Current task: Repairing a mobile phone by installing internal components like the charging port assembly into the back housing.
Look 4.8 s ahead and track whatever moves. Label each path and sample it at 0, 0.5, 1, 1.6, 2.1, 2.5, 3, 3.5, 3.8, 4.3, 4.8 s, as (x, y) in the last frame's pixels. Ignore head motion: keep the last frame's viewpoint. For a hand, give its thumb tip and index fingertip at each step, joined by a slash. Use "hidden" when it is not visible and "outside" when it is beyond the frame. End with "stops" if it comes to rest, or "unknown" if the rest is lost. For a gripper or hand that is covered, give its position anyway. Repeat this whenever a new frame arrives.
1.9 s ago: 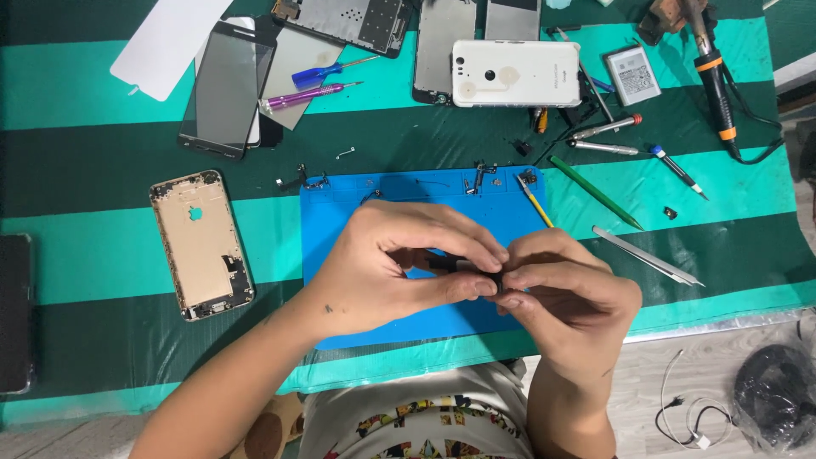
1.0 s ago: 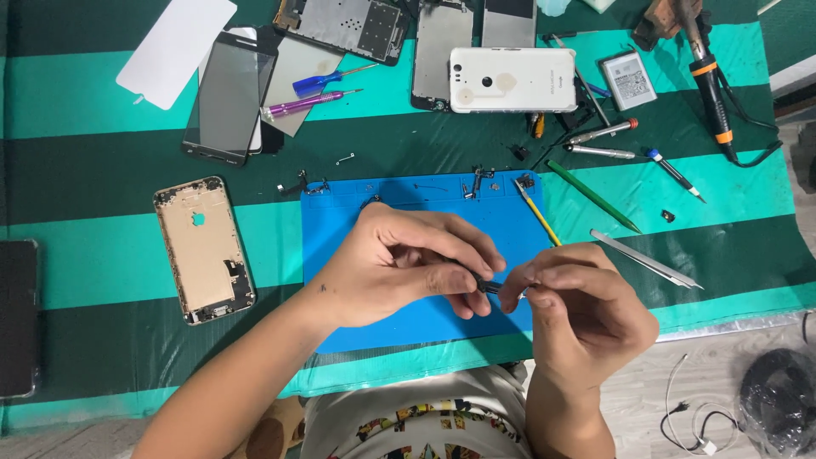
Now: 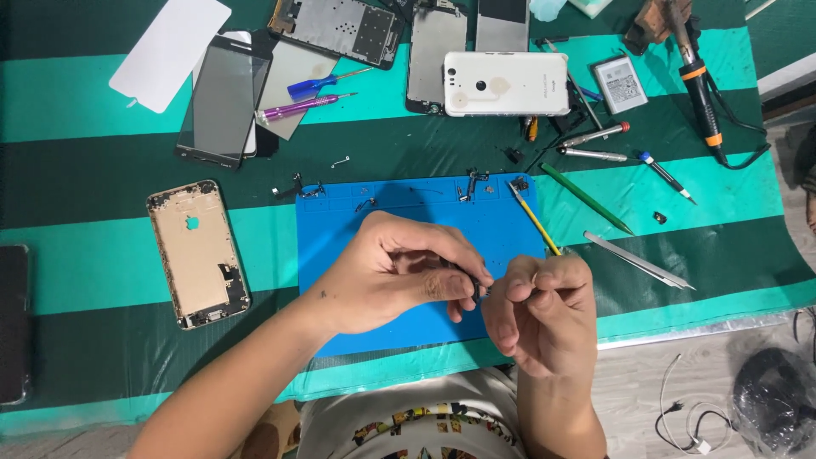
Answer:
small black phone speaker module: (464, 278) (465, 277) (469, 279) (466, 277) (473, 266) (472, 262) (473, 264) (469, 262) (464, 263) stops
tiny black mesh strip: (535, 288) (525, 299) (550, 305) (537, 286) hidden hidden hidden hidden hidden hidden (513, 281)
left hand: (470, 292)/(486, 281) (474, 288)/(489, 281) (473, 284)/(487, 283) (481, 293)/(486, 272) (479, 268)/(490, 261) (480, 267)/(487, 258) (480, 269)/(489, 258) (485, 275)/(489, 260) (486, 276)/(490, 261) (485, 284)/(480, 267) (488, 285)/(488, 269)
right hand: (539, 298)/(541, 285) (539, 305)/(534, 292) (559, 311)/(562, 304) (539, 293)/(553, 295) (507, 280)/(517, 279) (497, 267)/(516, 252) (496, 279)/(537, 246) (490, 271)/(528, 249) (495, 266)/(524, 254) (488, 286)/(523, 266) (487, 288)/(504, 287)

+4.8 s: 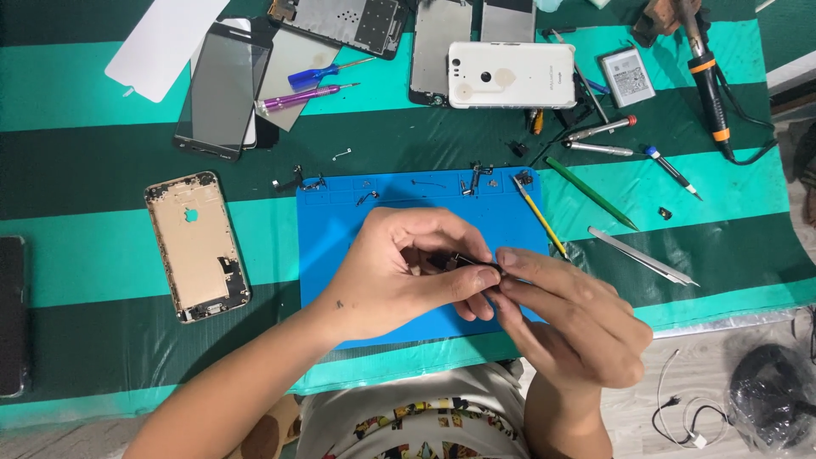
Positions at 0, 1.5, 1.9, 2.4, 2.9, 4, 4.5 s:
left hand: (491, 282)/(491, 265) (492, 291)/(483, 275) (491, 289)/(488, 271) (488, 277)/(493, 265) (488, 276)/(491, 263) (488, 267)/(488, 254) (486, 265)/(490, 253)
right hand: (490, 285)/(507, 284) (494, 292)/(503, 283) (490, 287)/(506, 278) (490, 291)/(509, 275) (495, 289)/(511, 273) (502, 280)/(508, 274) (504, 273)/(511, 273)

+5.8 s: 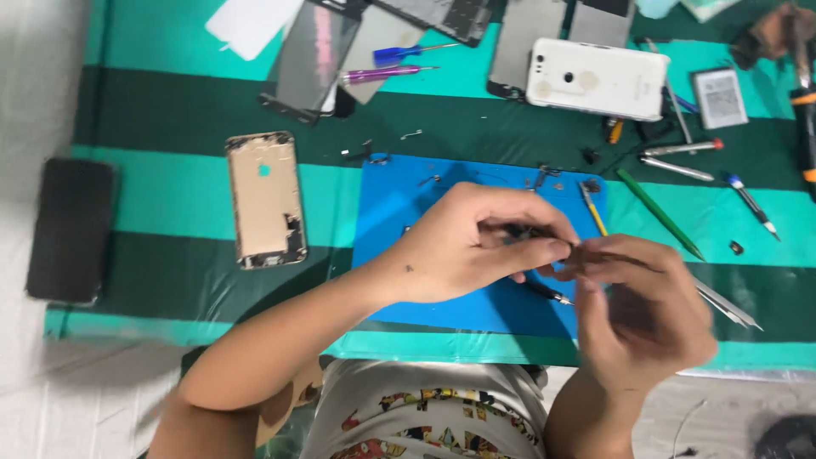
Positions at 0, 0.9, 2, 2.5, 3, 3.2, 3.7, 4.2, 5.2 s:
gold phone back housing: (267, 200) (267, 200) (387, 228) (530, 363) (530, 299) (515, 265) (508, 243) (541, 282) (596, 341)
small black phone speaker module: (529, 235) (456, 261) stops
left hand: (556, 249)/(571, 245) (288, 204)/(272, 203) (361, 258)/(341, 236) (443, 384)/(433, 345) (452, 343)/(431, 321) (448, 312)/(429, 296) (458, 295)/(434, 274) (467, 338)/(445, 318) (477, 379)/(476, 357)
right hand: (585, 271)/(589, 268) (593, 266)/(591, 261) (529, 318)/(534, 317) (546, 333)/(559, 328) (507, 353)/(507, 332) (499, 328)/(496, 319) (505, 329)/(503, 316) (510, 325)/(515, 318) (507, 325)/(527, 314)

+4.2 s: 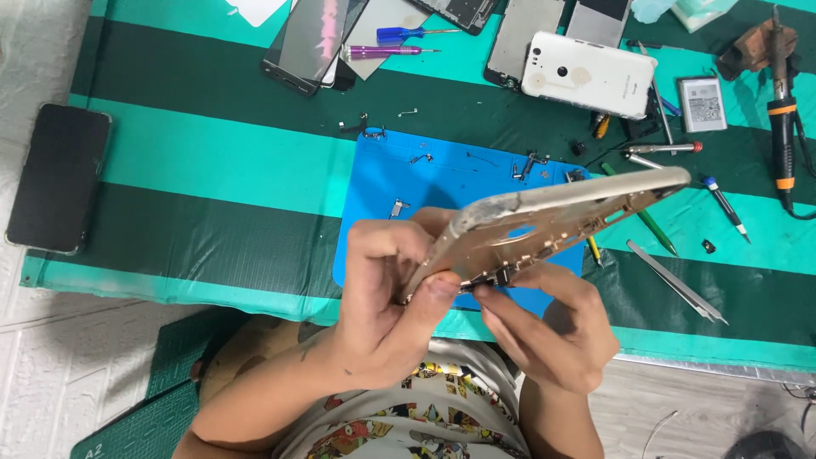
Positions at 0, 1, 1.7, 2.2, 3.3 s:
gold phone back housing: (516, 240) (563, 297) (692, 1) outside (712, 32)
tiny black mesh strip: hidden hidden (676, 255) (690, 278) hidden
left hand: (442, 281)/(423, 264) (448, 315)/(450, 304) (658, 40)/outside (662, 54)/outside (611, 129)/outside
right hand: (486, 293)/(491, 285) (483, 294)/(504, 285) (722, 279)/(688, 216) (756, 309)/(723, 254) (699, 348)/(649, 304)

